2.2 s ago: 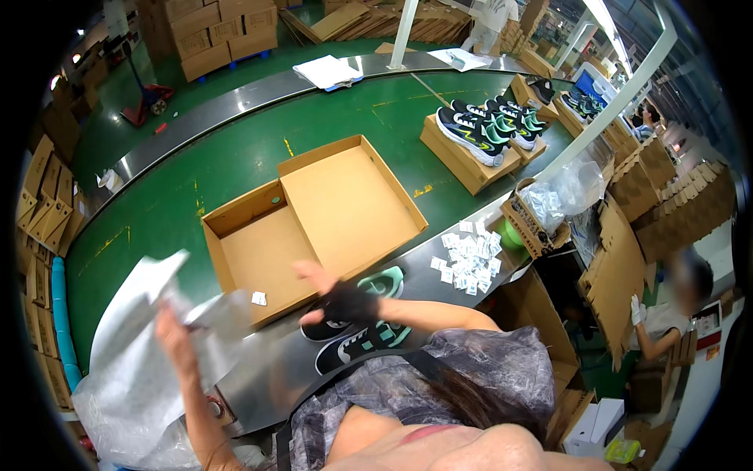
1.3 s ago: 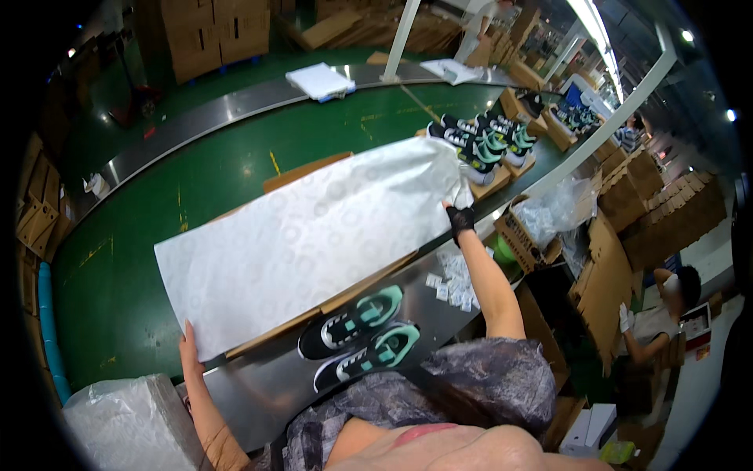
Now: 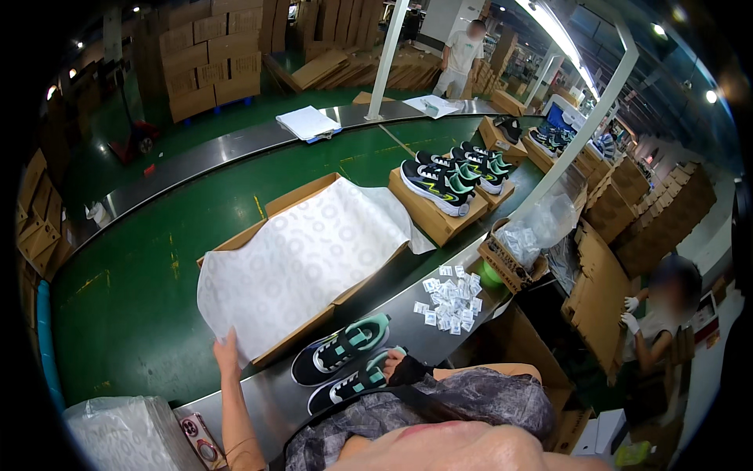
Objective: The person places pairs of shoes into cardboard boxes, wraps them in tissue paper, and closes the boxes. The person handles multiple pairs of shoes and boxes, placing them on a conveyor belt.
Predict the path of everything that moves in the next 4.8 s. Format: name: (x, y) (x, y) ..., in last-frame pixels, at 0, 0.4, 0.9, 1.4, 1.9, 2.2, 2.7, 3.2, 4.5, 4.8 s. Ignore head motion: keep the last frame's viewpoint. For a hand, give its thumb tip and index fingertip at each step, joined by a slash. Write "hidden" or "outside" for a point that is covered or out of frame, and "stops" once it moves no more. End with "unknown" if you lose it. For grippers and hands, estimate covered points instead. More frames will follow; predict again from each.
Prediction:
white patterned tissue sheet: (304, 261) (306, 257) (308, 252) (300, 259) (286, 263) (283, 267) (278, 272) (276, 274) (278, 262) (277, 268)
black and mint sneaker: (356, 382) (357, 383) (357, 382) (358, 380) (358, 380) (359, 381) (359, 381) (274, 292) hidden hidden
right hand: (383, 374)/(385, 374) (387, 376)/(391, 375) (390, 370)/(393, 370) (391, 377)/(393, 376) (390, 377)/(391, 375) (391, 378)/(391, 375) (392, 379)/(392, 377) (323, 324)/(313, 308) (269, 330)/(259, 316) (346, 307)/(345, 297)

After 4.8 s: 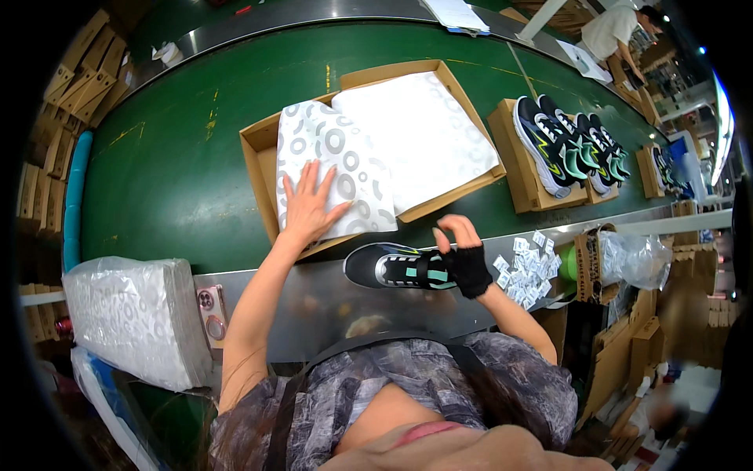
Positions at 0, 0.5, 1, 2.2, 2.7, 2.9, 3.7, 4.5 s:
brown cardboard shoe box: (359, 159) (359, 159) (359, 159) (359, 159) (374, 154) (410, 159) (391, 178) (381, 179)
white patterned tissue sheet: (376, 157) (372, 149) (352, 154) (375, 149) (375, 149) (375, 149) hidden hidden
black and mint sneaker: (400, 266) (398, 264) (396, 265) (303, 174) (317, 174) (338, 172) hidden hidden
left hand: (345, 204)/(331, 170) (336, 183)/(321, 158) (311, 181)/(297, 168) (299, 171)/(291, 192) (320, 181)/(319, 196) (345, 187)/(335, 201) (307, 199)/(326, 207) (317, 213)/(319, 211)
right hand: (440, 234)/(445, 224) (417, 283)/(429, 249) (414, 285)/(428, 251) (409, 239)/(417, 222) (407, 206)/(404, 207) (427, 221)/(429, 220) (410, 235)/(398, 216) (402, 237)/(390, 217)

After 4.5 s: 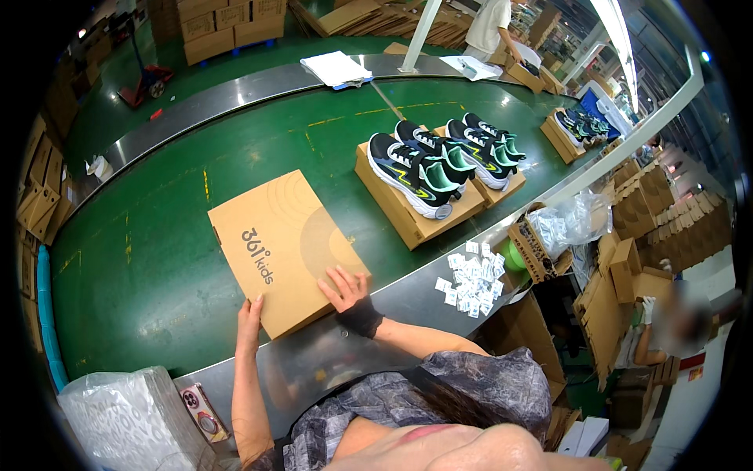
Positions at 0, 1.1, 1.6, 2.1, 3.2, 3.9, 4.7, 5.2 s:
brown cardboard shoe box: (287, 253) (278, 259) (273, 259) (273, 260) outside hidden hidden hidden
black and mint sneaker: (409, 175) (409, 175) (409, 175) (409, 175) (409, 175) (409, 175) (409, 175) (390, 194)
black and mint sneaker: (435, 153) (435, 153) (435, 153) (435, 153) (435, 153) (435, 153) (435, 153) (429, 170)
left hand: (259, 296)/(262, 294) (247, 302)/(250, 297) (242, 305)/(242, 297) (229, 298)/(235, 300) outside (204, 373)/(212, 362) (221, 380)/(226, 371) (236, 364)/(238, 359)

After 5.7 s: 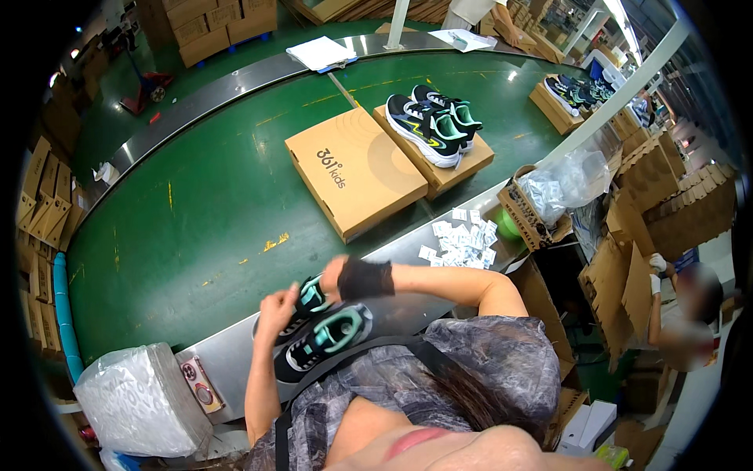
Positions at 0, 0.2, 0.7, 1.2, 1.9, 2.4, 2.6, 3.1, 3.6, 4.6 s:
brown cardboard shoe box: (355, 173) (356, 171) (303, 212) (291, 221) (291, 221) (257, 245) (226, 252) stops
small white desiccant packet: hidden hidden hidden (412, 258) (340, 242) (255, 270) (255, 270) hidden hidden hidden
white patterned tissue sheet: hidden hidden hidden hidden (135, 395) (141, 404) (125, 358) (244, 250) (292, 259) (259, 226)
left hand: (297, 292)/(290, 303) (307, 284)/(298, 294) (292, 287)/(279, 297) (183, 318)/(180, 311) (162, 389)/(147, 388) (119, 398)/(122, 403) (102, 342)/(103, 337) (244, 257)/(229, 238) (178, 312)/(174, 303) (192, 315)/(190, 314)
right hand: (335, 298)/(340, 286) (362, 215)/(355, 197) (390, 216)/(399, 199) (412, 268)/(414, 264) (343, 249)/(347, 241) (278, 290)/(278, 281) (266, 307)/(259, 281) (352, 180)/(363, 173) (442, 196)/(450, 197) (436, 177)/(435, 187)

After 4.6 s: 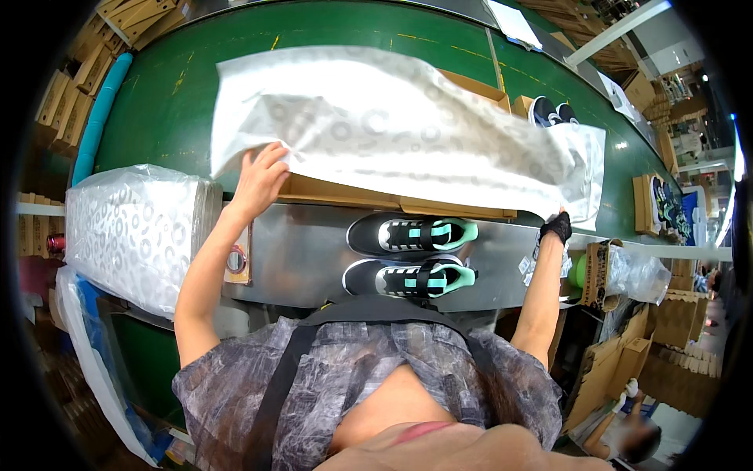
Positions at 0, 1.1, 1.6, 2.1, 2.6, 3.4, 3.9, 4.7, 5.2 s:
brown cardboard shoe box: (398, 159) (398, 159) (398, 159) (398, 159) (398, 159) (352, 121) (201, 282) hidden hidden
black and mint sneaker: (409, 278) (372, 134) hidden hidden hidden hidden hidden hidden hidden
black and mint sneaker: (411, 234) (411, 234) (411, 234) (401, 222) (350, 127) hidden hidden hidden hidden
white patterned tissue sheet: (400, 130) (417, 138) (407, 127) (405, 134) (405, 134) hidden hidden hidden hidden
left hand: (285, 174)/(283, 172) (288, 147)/(288, 142) (373, 150)/(366, 125) (390, 237)/(396, 194) (340, 115)/(343, 126) (323, 143)/(320, 151) (239, 211)/(262, 199) outside/(583, 464) outside
right hand: (569, 200)/(557, 205) (378, 138)/(380, 133) (422, 180)/(428, 171) (413, 239)/(412, 203) (399, 236)/(406, 218) (428, 190)/(412, 166) (455, 211)/(451, 179) unknown

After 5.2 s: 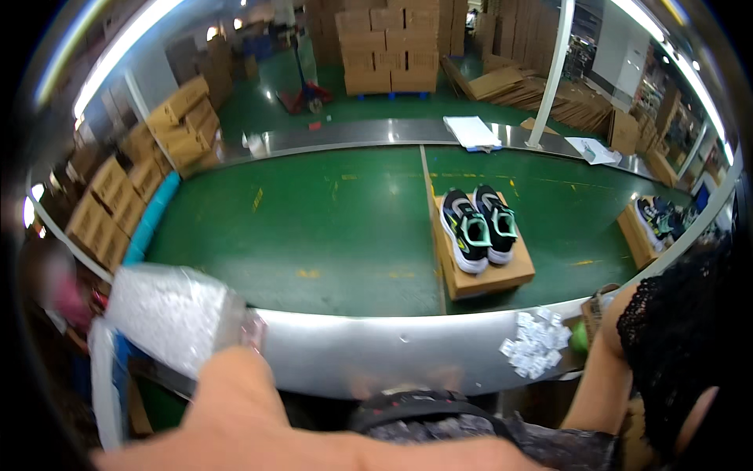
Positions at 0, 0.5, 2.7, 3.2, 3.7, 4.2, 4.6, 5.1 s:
brown cardboard shoe box: (484, 257) (484, 257) (484, 257) (484, 257) (439, 245) (449, 259) stops
pair of black and mint sneakers: (478, 227) (478, 227) (455, 222) (406, 348) stops
small white desiccant packet: hidden hidden hidden hidden hidden hidden (553, 305) (410, 279)
left hand: outside outside/(335, 470) unknown
right hand: (569, 256)/(609, 188) (572, 273)/(605, 222) (465, 251)/(474, 243) (433, 311)/(433, 305) (452, 293)/(472, 261) (532, 314)/(537, 308) (543, 307)/(544, 306) (409, 298)/(412, 288)

